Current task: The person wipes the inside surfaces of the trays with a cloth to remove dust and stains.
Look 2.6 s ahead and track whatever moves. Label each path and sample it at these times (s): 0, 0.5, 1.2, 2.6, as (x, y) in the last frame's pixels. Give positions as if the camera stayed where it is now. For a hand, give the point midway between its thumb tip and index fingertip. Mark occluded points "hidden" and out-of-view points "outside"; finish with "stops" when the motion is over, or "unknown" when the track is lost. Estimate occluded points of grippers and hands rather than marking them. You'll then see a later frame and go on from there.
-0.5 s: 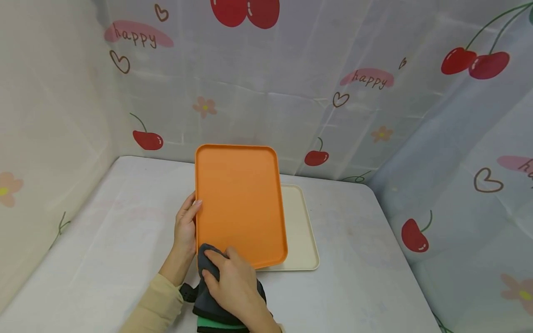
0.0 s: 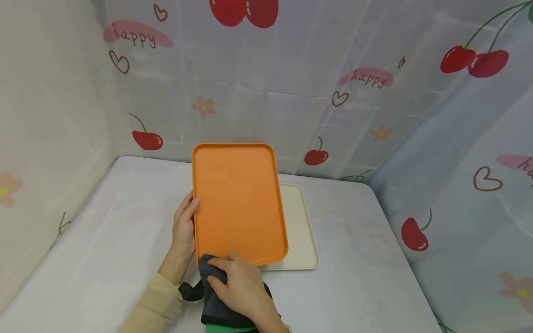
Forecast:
orange tray: (239, 205) (235, 205) (234, 205) (194, 216)
gray and green cloth: (220, 297) (239, 292) (277, 279) (345, 248)
left hand: (202, 192) (197, 191) (197, 190) (162, 195)
right hand: (209, 271) (231, 263) (276, 249) (346, 223)

